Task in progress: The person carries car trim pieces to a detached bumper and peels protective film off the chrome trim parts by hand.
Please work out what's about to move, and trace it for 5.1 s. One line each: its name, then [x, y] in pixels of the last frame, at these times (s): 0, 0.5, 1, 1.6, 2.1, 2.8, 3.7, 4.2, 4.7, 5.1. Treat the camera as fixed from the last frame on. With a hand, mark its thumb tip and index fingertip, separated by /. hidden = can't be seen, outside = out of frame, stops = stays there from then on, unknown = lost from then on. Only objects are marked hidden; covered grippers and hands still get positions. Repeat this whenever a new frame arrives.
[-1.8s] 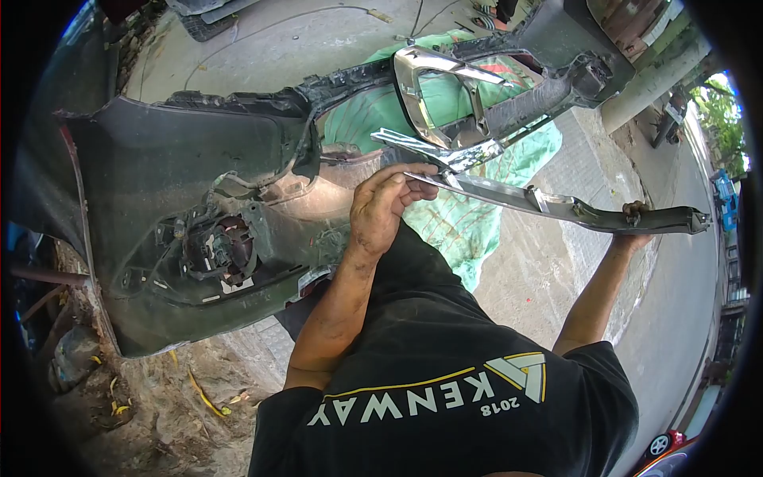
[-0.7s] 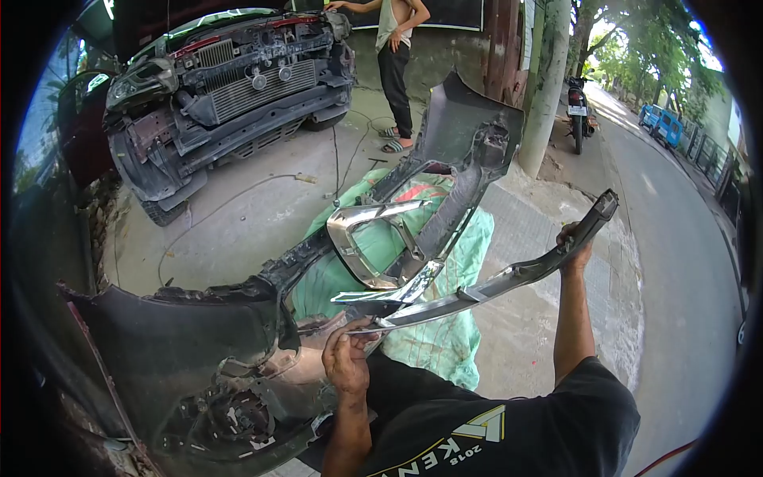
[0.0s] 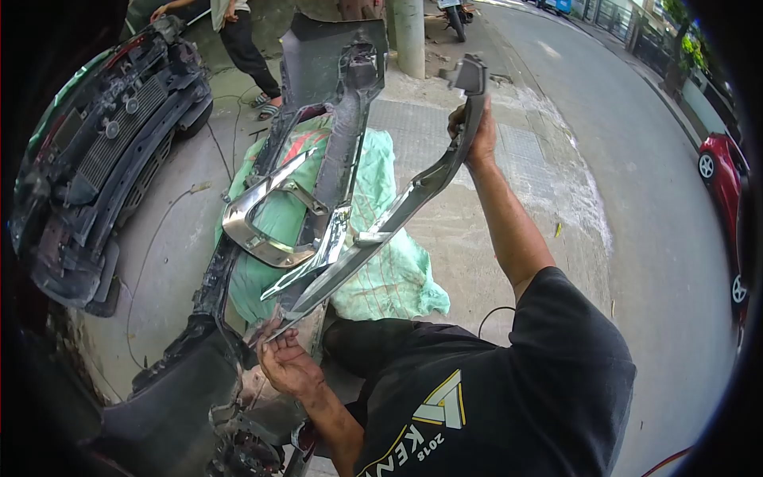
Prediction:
curved chrome trim piece with black wrap: [426, 185] [444, 162] [389, 83] [235, 232] [242, 238] [222, 243] [245, 212] [346, 131] [480, 130] [555, 127]
left hand: [265, 348]/[268, 329] [266, 328]/[271, 313] [281, 204]/[254, 155] [135, 209]/[177, 155] [143, 212]/[179, 169] [127, 222]/[175, 212] [124, 82]/[191, 98] outside/[306, 43] outside/[427, 33] [521, 18]/[525, 46]
right hand: [488, 98]/[457, 113] [466, 107]/[447, 131] [451, 88]/[410, 100] [184, 211]/[154, 165] [182, 203]/[172, 190] [208, 214]/[207, 205] [233, 147]/[208, 113] [546, 137]/[569, 122] [521, 72]/[517, 27] [563, 73]/[562, 35]

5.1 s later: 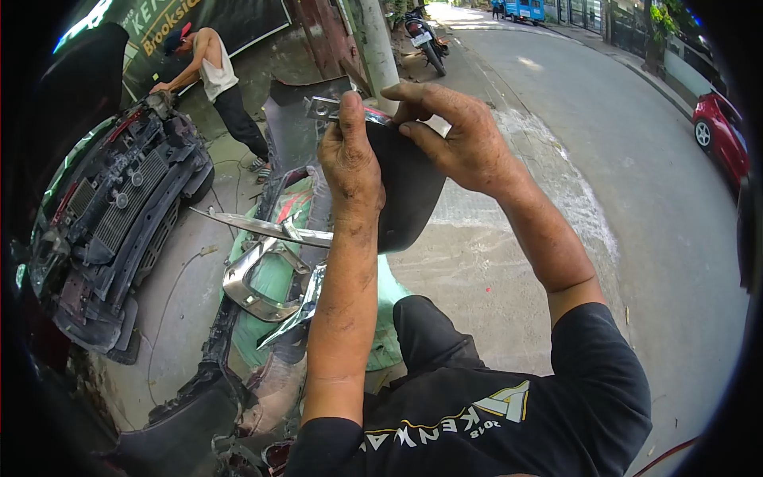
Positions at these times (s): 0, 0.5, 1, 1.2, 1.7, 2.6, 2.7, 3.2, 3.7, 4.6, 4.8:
curved chrome trim piece with black wrap: [409, 185] [452, 207] [439, 228] [438, 230] [438, 232] [476, 274] [467, 279] [441, 306] [430, 324] [445, 317] [448, 317]
strip of black protective film: hidden hidden hidden hidden hidden hidden hidden [425, 261] [407, 288] [476, 321] [483, 334]
left hand: [343, 97]/[374, 113] [422, 127]/[434, 148] [398, 136]/[413, 160] [402, 137]/[417, 160] [408, 142]/[421, 169] [407, 191]/[427, 202] [402, 204]/[421, 215] [380, 241]/[398, 248] [371, 265]/[385, 268] [397, 266]/[407, 270] [395, 260]/[412, 265]
right hand: [410, 126]/[389, 91] [462, 171]/[448, 146] [457, 189]/[453, 163] [457, 185]/[452, 164] [456, 200]/[450, 189] [447, 208]/[448, 201] [443, 218]/[443, 210] [416, 266]/[412, 247] [411, 290]/[403, 283] [497, 343]/[491, 338] [503, 359]/[498, 354]

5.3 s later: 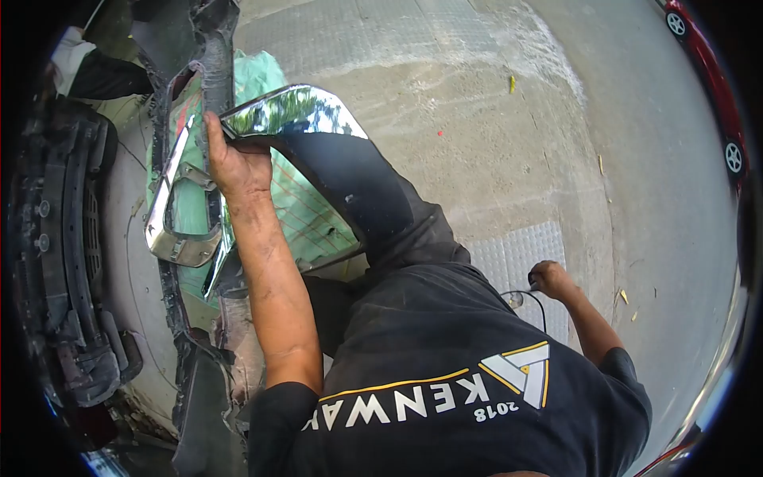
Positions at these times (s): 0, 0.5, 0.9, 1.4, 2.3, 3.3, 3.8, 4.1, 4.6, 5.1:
curved chrome trim piece with black wrap: [340, 155] [320, 94] [330, 129] [350, 147] [350, 159] [343, 155] [322, 122] [319, 113] [324, 112] [337, 140]
strip of black protective film: [535, 281] [434, 169] [390, 176] [393, 175] [392, 179] [359, 184] [362, 216] [356, 198] [373, 210] [420, 186]
left hand: [205, 117]/[230, 98] [172, 104]/[197, 76] [256, 63]/[267, 76] [290, 77]/[306, 83] [297, 80]/[313, 93] [280, 77]/[297, 92] [269, 84]/[286, 94] [266, 86]/[283, 93] [281, 86]/[293, 95] [263, 100]/[284, 103]
right hand: [535, 279]/[533, 276] [424, 140]/[412, 129] [317, 124]/[323, 95] [322, 112]/[320, 88] [330, 113]/[333, 102] [326, 125]/[325, 118] [325, 165]/[326, 161] [316, 126]/[308, 150] [318, 127]/[314, 142] [360, 155]/[368, 161]

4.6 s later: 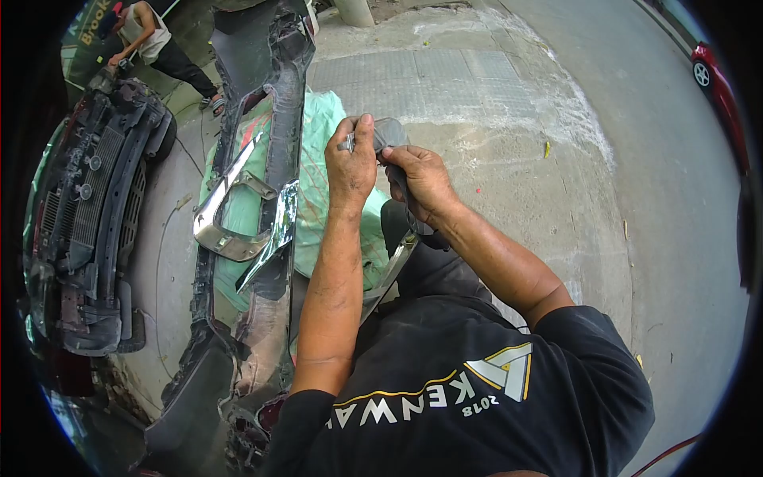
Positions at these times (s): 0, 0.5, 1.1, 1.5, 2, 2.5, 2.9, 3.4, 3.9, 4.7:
curved chrome trim piece with black wrap: [393, 141] [399, 163] [405, 177] [404, 176] [402, 171] [409, 174] [410, 178] [398, 180] [399, 175] [439, 121]
strip of black protective film: [417, 221] [455, 212] [444, 214] [442, 218] [428, 201] [435, 211] [439, 220] [439, 224] [421, 218] [473, 198]
left hand: [369, 114]/[372, 124] [352, 122]/[364, 129] [366, 122]/[370, 131] [388, 135]/[387, 142] [380, 142]/[377, 144] [379, 149]/[371, 143] [376, 150]/[369, 144] [347, 144]/[344, 141] [359, 156]/[378, 154] [400, 69]/[407, 78]
right hand: [387, 151]/[382, 161] [413, 181]/[417, 188] [392, 164]/[408, 172] [401, 171]/[410, 186] [429, 205]/[436, 218] [446, 225]/[452, 238] [459, 235]/[467, 248] [464, 243]/[470, 254] [430, 212]/[433, 211] [467, 162]/[478, 181]

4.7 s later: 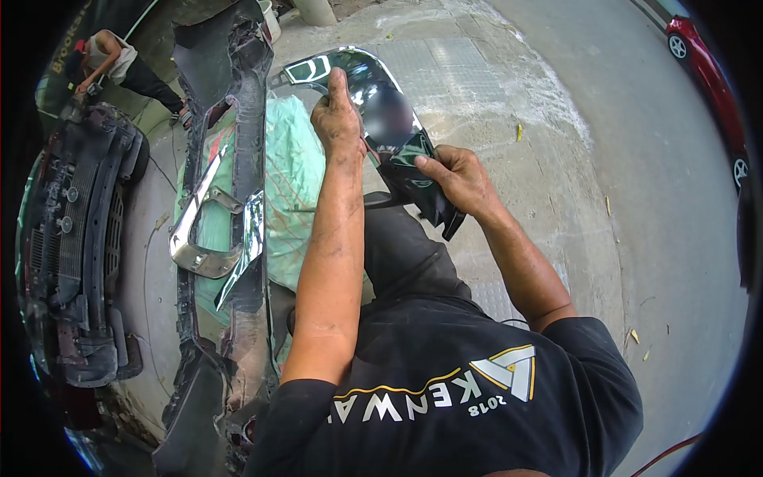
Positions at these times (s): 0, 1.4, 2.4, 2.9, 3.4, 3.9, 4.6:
curved chrome trim piece with black wrap: [386, 119] [252, 112] [268, 178] [276, 180] [297, 179] stops
strip of black protective film: [429, 197] [393, 171] hidden hidden hidden hidden hidden
left hand: [336, 70]/[349, 78] [136, 129]/[155, 106] [171, 148]/[198, 124] [182, 144]/[209, 122] [199, 137]/[227, 114] [195, 142]/[223, 120] [193, 144]/[222, 124]
right hand: [418, 160]/[434, 178] [401, 187]/[403, 184] [339, 211]/[331, 176] [340, 191]/[334, 183] [373, 197]/[356, 197] [365, 198]/[350, 201] [367, 199]/[344, 198]

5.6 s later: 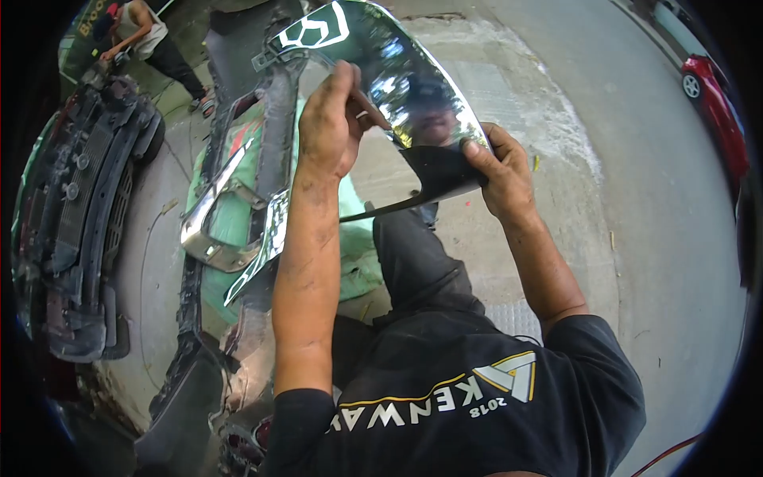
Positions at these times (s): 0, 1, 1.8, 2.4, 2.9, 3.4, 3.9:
curved chrome trim piece with black wrap: [423, 113] [462, 109] [440, 114] [436, 114] [447, 110] [435, 120] [434, 128]
left hand: [337, 70]/[362, 75] [442, 154]/[417, 129] [419, 159]/[394, 135] [414, 157]/[400, 144] [423, 160]/[410, 149] [426, 167]/[397, 147] [426, 174]/[398, 151]
right hand: [466, 144]/[460, 129] [495, 150]/[491, 140] [473, 162]/[476, 150] [467, 168]/[474, 155] [484, 153]/[482, 142] [470, 167]/[473, 157] [469, 172]/[469, 164]

